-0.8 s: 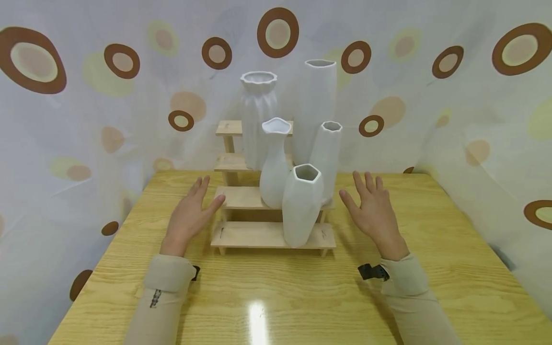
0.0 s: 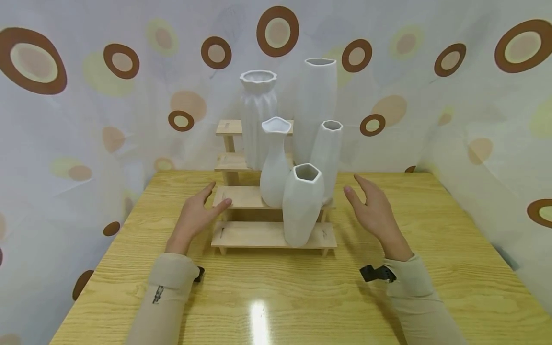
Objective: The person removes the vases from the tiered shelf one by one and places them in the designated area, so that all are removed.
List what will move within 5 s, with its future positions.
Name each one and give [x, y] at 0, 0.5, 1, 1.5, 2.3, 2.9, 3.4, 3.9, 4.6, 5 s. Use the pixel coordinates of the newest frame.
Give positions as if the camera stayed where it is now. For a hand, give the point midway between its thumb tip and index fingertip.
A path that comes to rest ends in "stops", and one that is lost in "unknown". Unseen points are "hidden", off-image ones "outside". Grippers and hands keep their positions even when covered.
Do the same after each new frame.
right hand: [354, 181] [354, 178] [352, 176] [348, 177] [334, 187] [320, 193] [312, 196] [309, 197] [312, 200] [315, 203]

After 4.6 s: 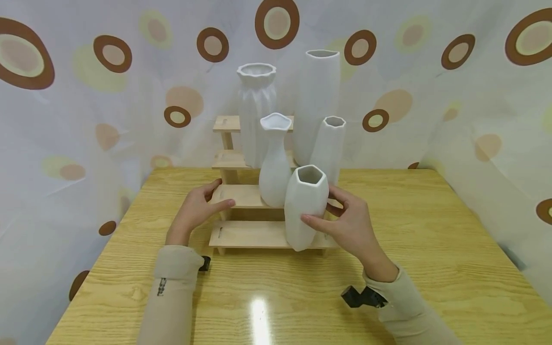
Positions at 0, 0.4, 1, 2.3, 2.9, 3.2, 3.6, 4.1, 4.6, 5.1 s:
white vase with pentagonal mouth: [305, 208] [308, 212] [316, 213] [355, 201] [366, 191] [370, 186] [372, 180] [368, 175] [361, 170] [360, 167]
right hand: [313, 200] [316, 203] [324, 205] [362, 193] [374, 183] [378, 178] [378, 173] [373, 168] [365, 163] [363, 159]

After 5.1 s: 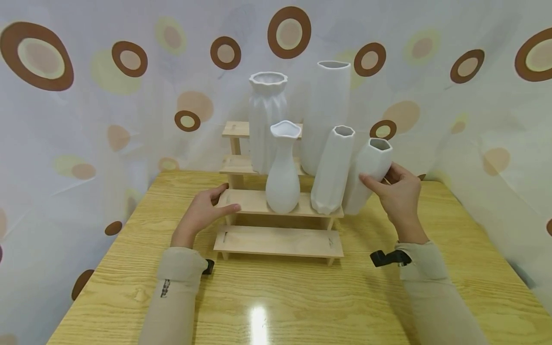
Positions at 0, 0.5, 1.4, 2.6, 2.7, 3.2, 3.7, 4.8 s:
white vase with pentagonal mouth: [367, 175] [367, 170] [362, 163] [358, 159] stops
right hand: [370, 168] [369, 162] [361, 157] [356, 156] stops

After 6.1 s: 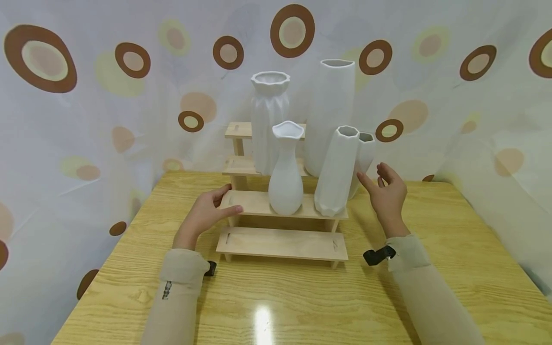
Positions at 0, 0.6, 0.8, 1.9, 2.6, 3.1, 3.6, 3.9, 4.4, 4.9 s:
right hand: [371, 168] [375, 164] [374, 164] [370, 169] [360, 172] [347, 176] [341, 178] stops

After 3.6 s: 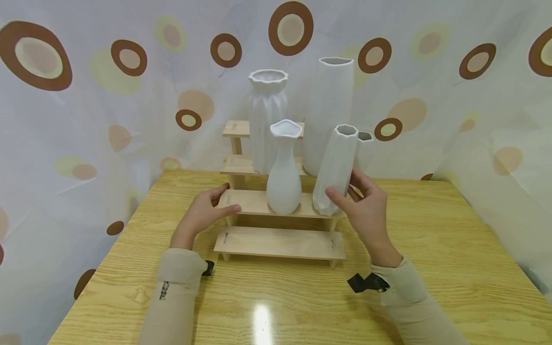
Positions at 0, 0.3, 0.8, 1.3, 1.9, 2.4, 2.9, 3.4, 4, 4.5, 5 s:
slender tapered white faceted vase: [335, 171] [335, 170] [336, 170] [339, 170] [347, 170] [356, 167] [373, 163] [384, 160] [390, 162] [396, 164] [398, 166]
right hand: [339, 177] [337, 177] [337, 178] [339, 179] [346, 179] [355, 176] [368, 172] [378, 169] [385, 169] [388, 170] [390, 171]

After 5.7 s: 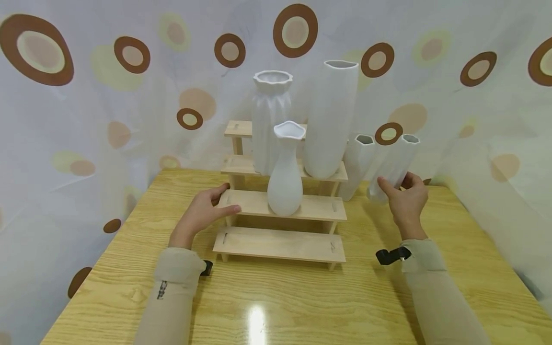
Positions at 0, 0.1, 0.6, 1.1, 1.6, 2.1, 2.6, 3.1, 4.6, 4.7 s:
slender tapered white faceted vase: [393, 170] [392, 170] [389, 170] [385, 173] stops

